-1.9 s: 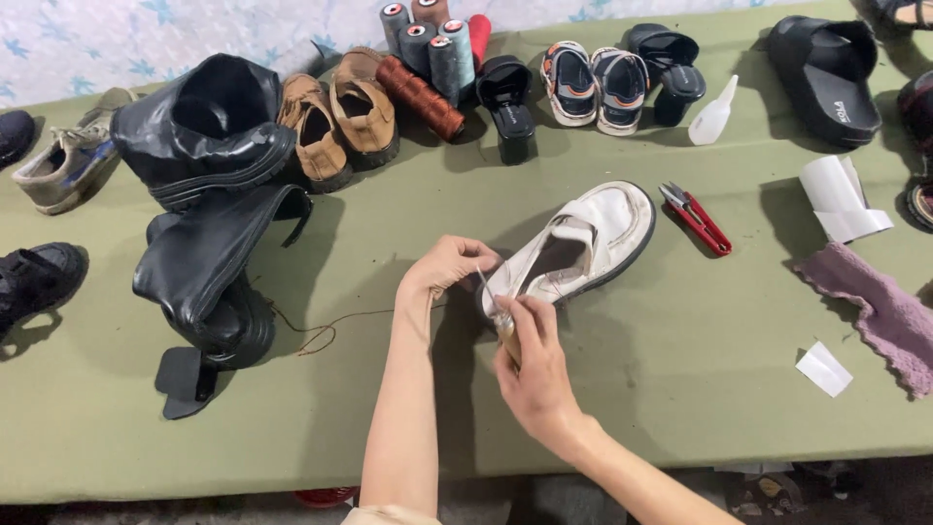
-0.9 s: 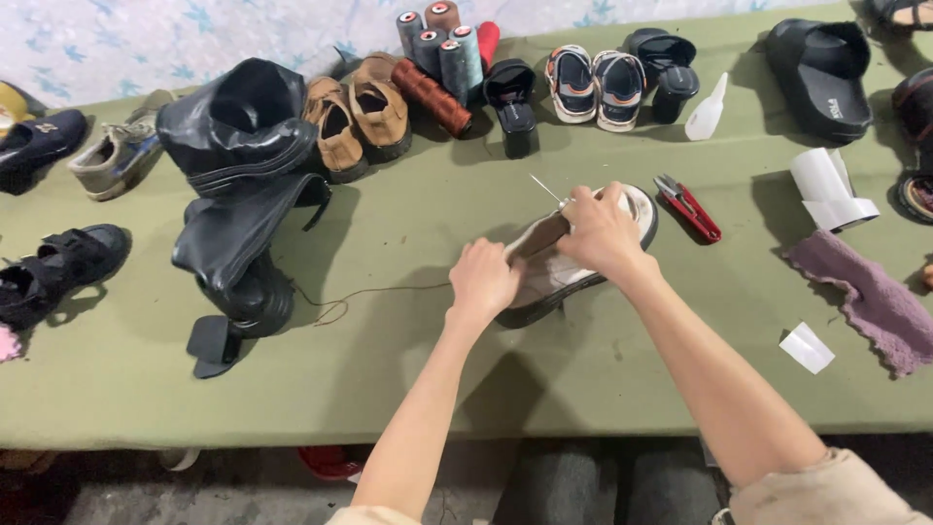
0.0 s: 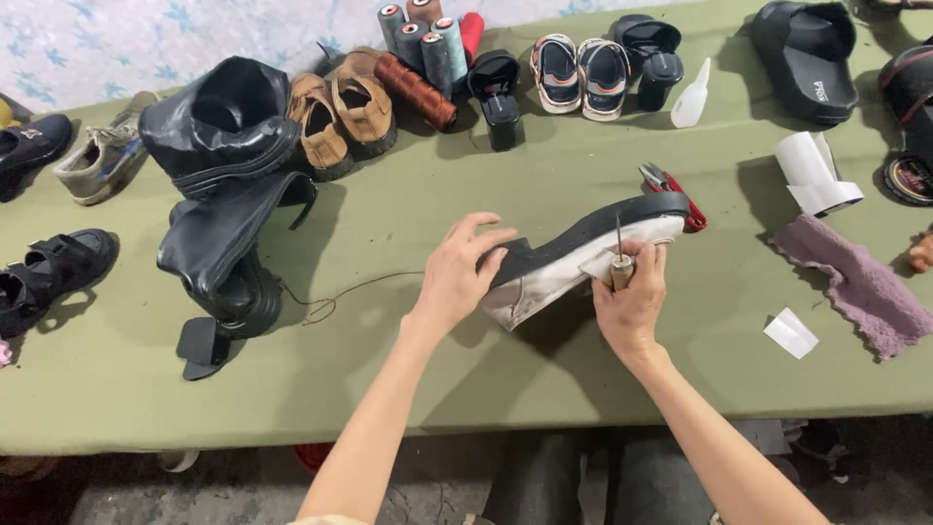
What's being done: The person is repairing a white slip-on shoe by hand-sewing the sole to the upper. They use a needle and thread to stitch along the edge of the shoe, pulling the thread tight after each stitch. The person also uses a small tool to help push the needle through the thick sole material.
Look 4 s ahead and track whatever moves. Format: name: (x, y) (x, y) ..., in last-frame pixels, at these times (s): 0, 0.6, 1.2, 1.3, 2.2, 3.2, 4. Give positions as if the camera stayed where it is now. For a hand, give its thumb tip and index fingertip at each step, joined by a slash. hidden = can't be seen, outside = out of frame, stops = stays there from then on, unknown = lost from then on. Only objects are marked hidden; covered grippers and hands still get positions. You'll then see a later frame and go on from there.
white slip-on shoe with black sole: (574, 262) (573, 252) (571, 250) (571, 248) (563, 244) (557, 233) (543, 216)
wooden-handled sewing awl: (621, 262) (609, 252) (608, 245) (608, 245) (602, 233) (595, 222) (542, 250)
left hand: (500, 252)/(515, 238) (500, 254)/(503, 252) (485, 281)/(501, 267) (491, 285)/(506, 265) (514, 300)/(498, 256) (503, 278)/(493, 250) (483, 235)/(476, 224)
right hand: (608, 276)/(622, 253) (595, 274)/(609, 246) (592, 270)/(608, 238) (592, 270)/(608, 237) (585, 260)/(602, 227) (583, 251)/(600, 214) (551, 264)/(536, 236)

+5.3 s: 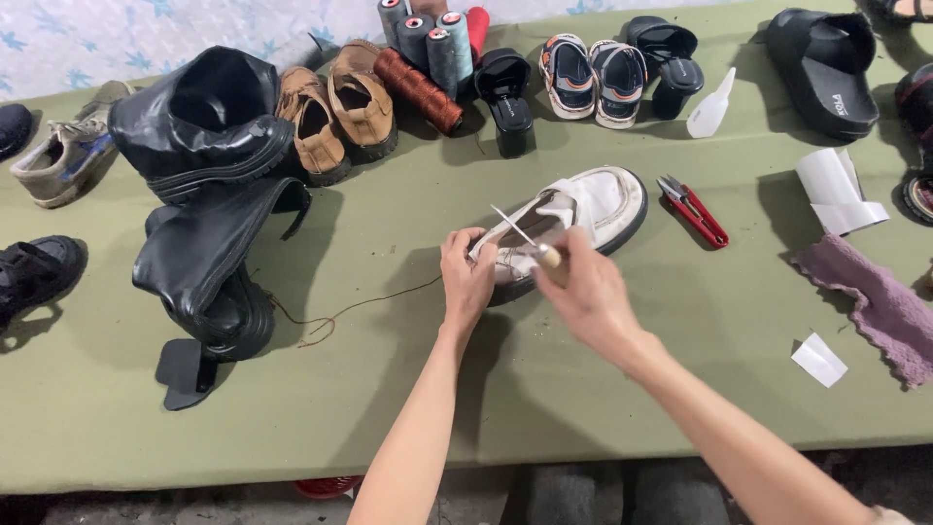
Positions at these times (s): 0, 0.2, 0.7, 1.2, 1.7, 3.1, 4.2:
white slip-on shoe with black sole: (561, 230) (561, 227) (559, 229) (559, 227) (561, 226) (595, 260) (594, 252)
wooden-handled sewing awl: (542, 252) (515, 257) (555, 247) (580, 244) (539, 225) (596, 295) (583, 300)
left hand: (493, 251)/(491, 240) (492, 248)/(489, 238) (492, 248)/(488, 238) (494, 248)/(490, 239) (490, 249)/(487, 237) (527, 320)/(527, 282) (518, 308)/(521, 278)
right hand: (537, 274)/(554, 255) (510, 280)/(530, 257) (544, 272)/(557, 245) (578, 267)/(586, 250) (540, 249)/(550, 230) (582, 322)/(589, 334) (571, 315)/(577, 337)

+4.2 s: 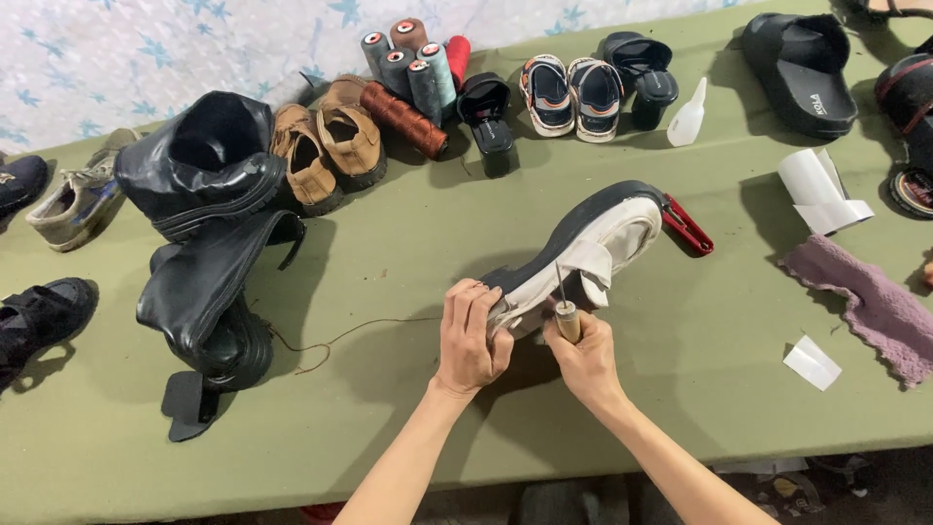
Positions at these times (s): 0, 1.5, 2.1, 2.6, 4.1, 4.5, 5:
white slip-on shoe with black sole: (570, 264) (536, 250) (536, 255) (533, 256) (556, 271) (582, 283) (580, 281)
wooden-handled sewing awl: (566, 312) (535, 257) (532, 281) (531, 279) (560, 336) (579, 359) (578, 359)
left hand: (497, 323)/(498, 294) (468, 280)/(473, 272) (467, 281)/(474, 272) (467, 284)/(474, 274) (489, 325)/(488, 297) (518, 363)/(510, 323) (514, 354)/(508, 320)
right hand: (555, 327)/(562, 349) (543, 286)/(541, 272) (548, 295)/(564, 301) (544, 287)/(565, 299) (572, 355)/(564, 322) (591, 378)/(588, 348) (588, 377)/(585, 347)

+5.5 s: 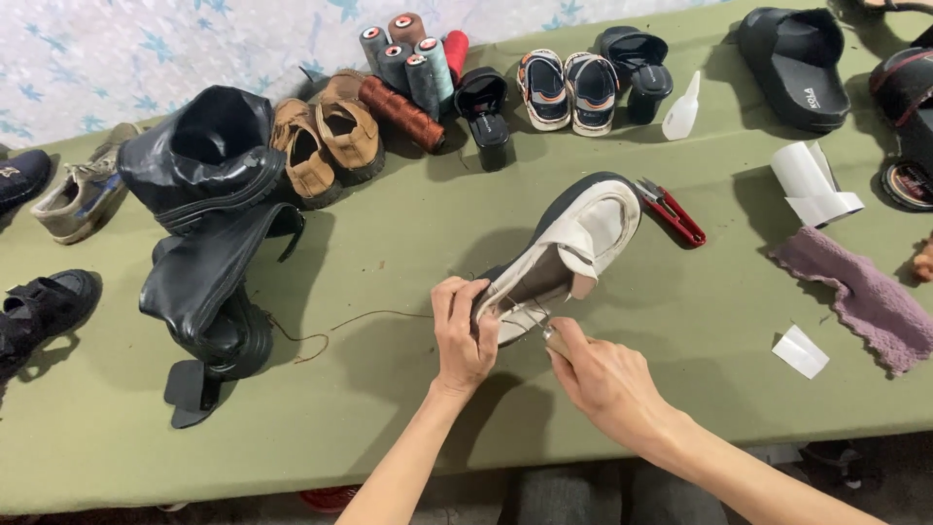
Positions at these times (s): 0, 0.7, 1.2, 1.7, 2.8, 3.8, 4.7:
wooden-handled sewing awl: (551, 335) (538, 307) (525, 300) (526, 301) (523, 300) (513, 285) (520, 290)
left hand: (481, 313)/(486, 286) (468, 287)/(483, 283) stops
right hand: (561, 357)/(558, 333) (546, 326)/(561, 330) (537, 319)/(552, 328) (544, 325)/(552, 330) (552, 322)/(553, 328) (534, 303)/(543, 315) (549, 308)/(556, 316)

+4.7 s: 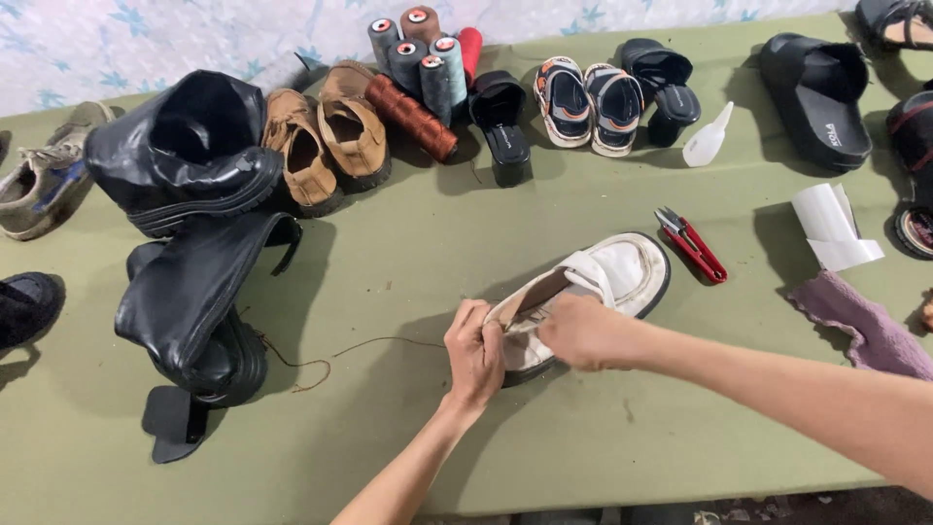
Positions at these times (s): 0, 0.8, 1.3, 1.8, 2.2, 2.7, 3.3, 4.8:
white slip-on shoe with black sole: (573, 302) (572, 299) (577, 316) (581, 324) (568, 328) (549, 335) (535, 349) (604, 216)
wooden-handled sewing awl: (536, 319) (541, 335) (555, 365) (563, 382) (558, 376) (545, 382) (545, 388) (589, 286)
left hand: (488, 321)/(497, 332) (486, 323)/(498, 329) (519, 398)/(522, 358) (518, 418)/(522, 382) (493, 401)/(499, 384) (492, 410)/(485, 374) (469, 418)/(472, 397) (571, 273)/(542, 241)
right hand: (567, 341)/(573, 348) (543, 344)/(561, 353) (555, 384)/(566, 367) (560, 393)/(570, 377) (559, 391)/(566, 375) (552, 393)/(565, 391) (550, 395)/(570, 396) (583, 302)/(593, 300)

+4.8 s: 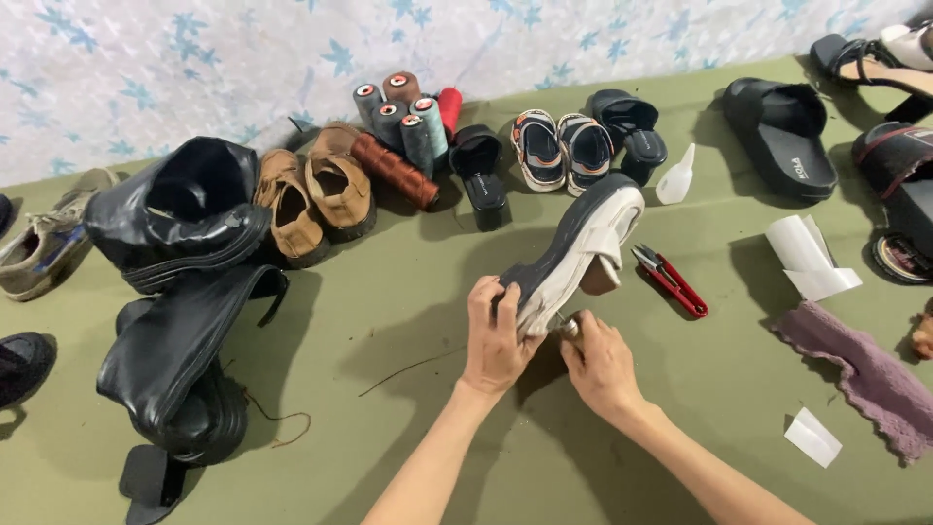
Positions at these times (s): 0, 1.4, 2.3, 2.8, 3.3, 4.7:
white slip-on shoe with black sole: (573, 260) (557, 286) (558, 283) (590, 308) (592, 320) (581, 319)
wooden-handled sewing awl: (571, 328) (523, 313) (525, 310) (560, 372) (577, 389) (573, 385)
left hand: (545, 316)/(514, 286) (497, 302)/(483, 314) (496, 307)/(483, 319) (518, 362)/(509, 346) (525, 397)/(519, 372) (527, 393)/(517, 372)
right hand: (566, 344)/(576, 342) (541, 326)/(553, 340) (529, 316)/(540, 340) (566, 390)/(570, 375) (579, 402)/(584, 379) (578, 397)/(585, 387)

